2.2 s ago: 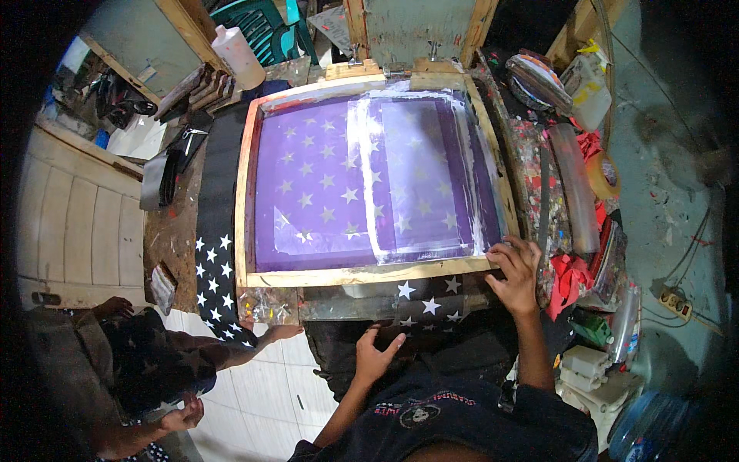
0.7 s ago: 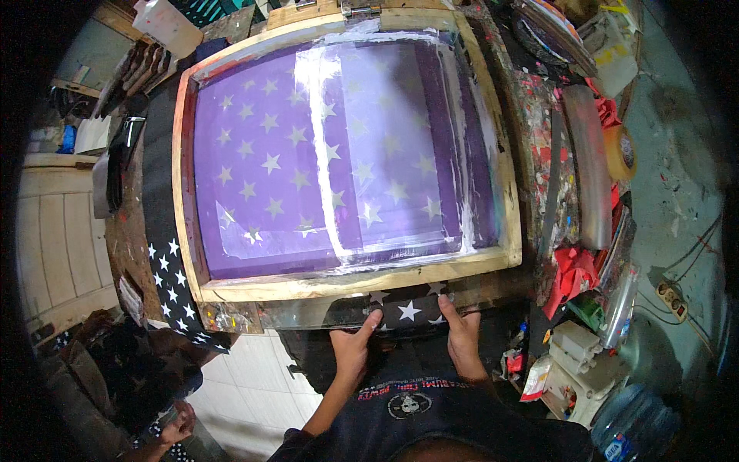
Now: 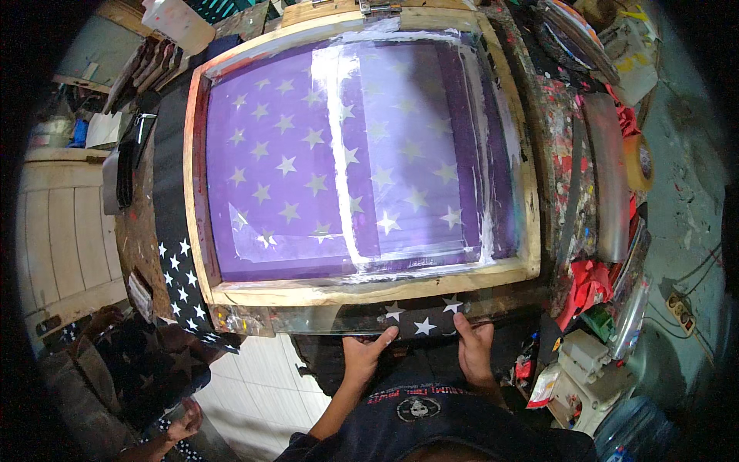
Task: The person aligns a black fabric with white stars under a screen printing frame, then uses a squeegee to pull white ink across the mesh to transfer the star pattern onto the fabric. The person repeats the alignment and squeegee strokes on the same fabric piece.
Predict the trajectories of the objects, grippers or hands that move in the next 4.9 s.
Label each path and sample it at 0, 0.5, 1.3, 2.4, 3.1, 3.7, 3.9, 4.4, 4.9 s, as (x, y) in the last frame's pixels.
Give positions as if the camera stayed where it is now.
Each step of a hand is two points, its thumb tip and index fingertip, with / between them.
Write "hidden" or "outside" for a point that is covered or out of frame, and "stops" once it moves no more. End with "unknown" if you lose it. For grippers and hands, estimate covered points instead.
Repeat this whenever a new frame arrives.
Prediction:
black fabric strip with white stars: (423, 320) (427, 322) (429, 334) stops
left hand: (394, 330)/(375, 312) (395, 332)/(379, 320) (398, 337)/(383, 327) (391, 343)/(370, 331) stops
right hand: (453, 318)/(462, 304) (458, 321)/(467, 303) (459, 332)/(468, 314) (455, 337)/(464, 323) (456, 336)/(464, 323) (455, 334)/(466, 318) (456, 334)/(464, 322) (453, 337)/(462, 324) (456, 336)/(473, 311)

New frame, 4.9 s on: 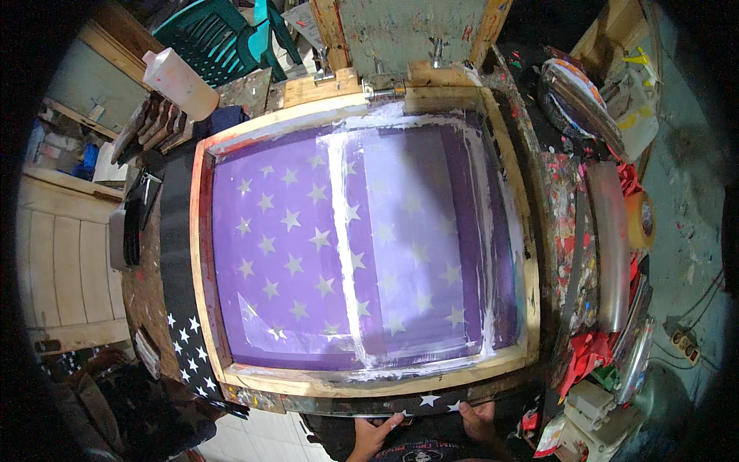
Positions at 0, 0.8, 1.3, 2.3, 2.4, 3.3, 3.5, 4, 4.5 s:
wooden screen printing frame with purple mesh: (364, 243) (364, 243) (364, 243) (358, 238) (358, 235) (210, 3) outside outside outside
black fabric strip with white stars: (430, 403) (418, 262) stops
left hand: (397, 417)/(374, 400) (399, 218)/(388, 179) (401, 223)/(385, 183) (349, 385)/(320, 355) (343, 378)/(313, 351) (384, 299)/(371, 242) unknown
right hand: (459, 406)/(476, 380) (436, 197)/(438, 165) (437, 199)/(427, 150) (471, 373)/(488, 334) (478, 366)/(490, 328) unknown

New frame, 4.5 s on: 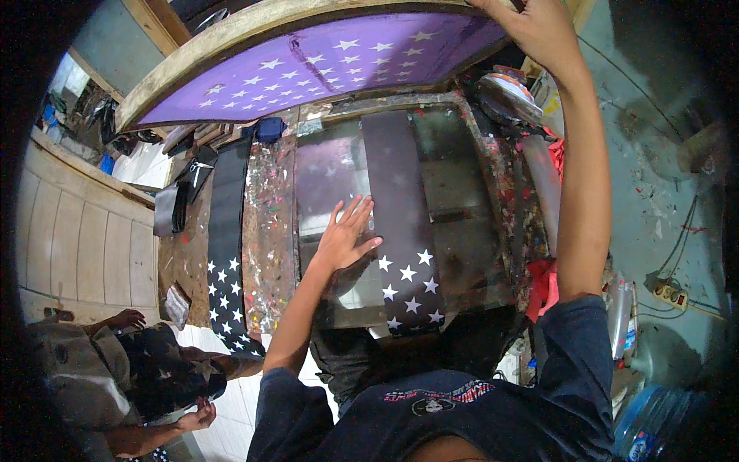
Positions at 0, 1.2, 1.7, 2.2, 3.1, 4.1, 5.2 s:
wooden screen printing frame with purple mesh: (329, 62) hidden hidden hidden (348, 188) (352, 192) (319, 28)
left hand: (378, 240)/(370, 201) (377, 236)/(364, 201) (377, 234)/(366, 201) (376, 233)/(365, 201) (347, 286)/(320, 253) (348, 291)/(323, 263) (385, 146)/(373, 127)

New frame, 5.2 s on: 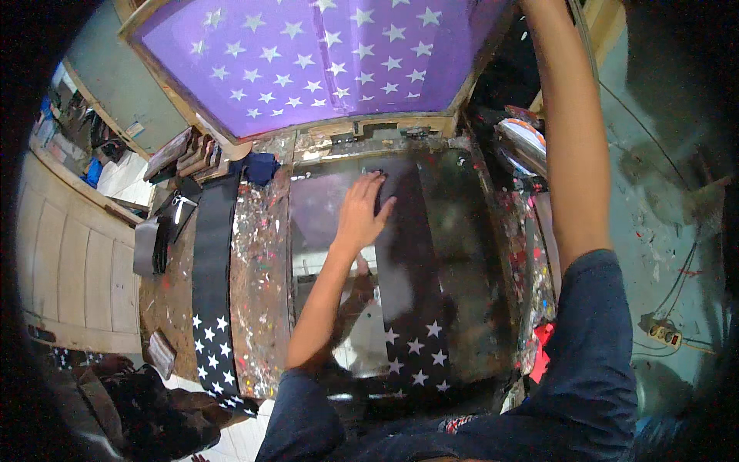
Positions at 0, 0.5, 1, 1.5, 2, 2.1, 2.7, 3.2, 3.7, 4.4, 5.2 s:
left hand: (393, 200)/(380, 178) (407, 196)/(390, 165) (411, 197)/(390, 167) (411, 197)/(390, 167) (409, 197)/(388, 168) stops

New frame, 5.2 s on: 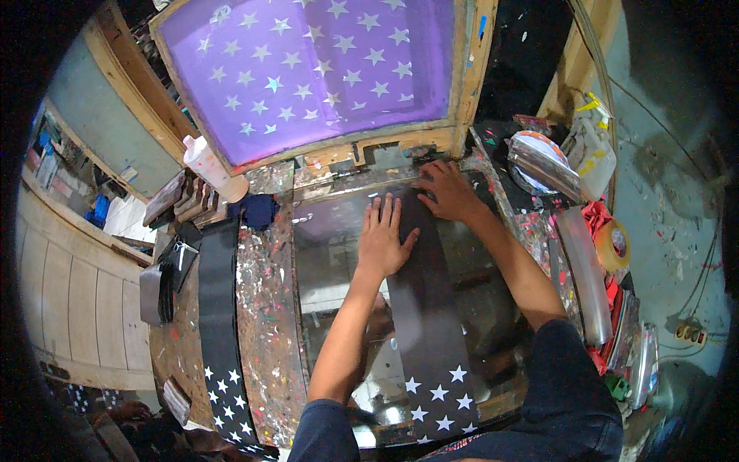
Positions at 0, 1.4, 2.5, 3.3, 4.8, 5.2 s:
right hand: (421, 199)/(416, 184) (398, 203)/(377, 195) (422, 204)/(427, 183) (421, 204)/(427, 185) (410, 204)/(398, 188) (411, 205)/(402, 189)

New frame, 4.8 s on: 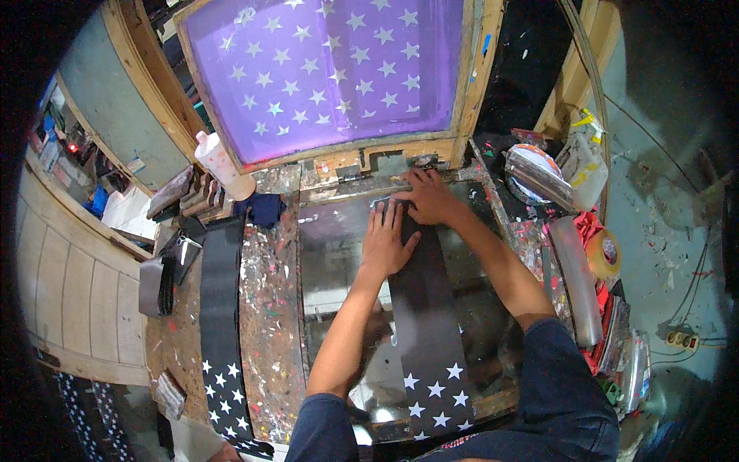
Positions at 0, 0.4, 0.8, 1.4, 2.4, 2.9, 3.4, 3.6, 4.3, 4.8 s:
wooden screen printing frame with purple mesh: (329, 72) (329, 72) (329, 72) (329, 72) (322, 54) (316, 62) (362, 127) (376, 279) (369, 306) (366, 308)
ink-stained squeegee: (539, 179) (539, 179) (539, 179) (539, 179) (539, 179) (532, 177) (580, 184) (639, 230) (388, 204) (387, 239)
left hand: (417, 234)/(398, 203) (416, 234)/(398, 204) (414, 235)/(396, 204) (413, 234)/(395, 203) outside outside (259, 139)/(215, 59) (349, 391)/(306, 343) (379, 412)/(374, 394) (377, 411)/(374, 395)
right hand: (409, 211)/(398, 195) (409, 212)/(401, 197) (414, 211)/(413, 194) (415, 217)/(419, 189) (513, 235)/(519, 231) (548, 185)/(542, 196) (606, 203)/(597, 210) (663, 242)/(650, 226) (403, 211)/(389, 188) (414, 242)/(395, 230)

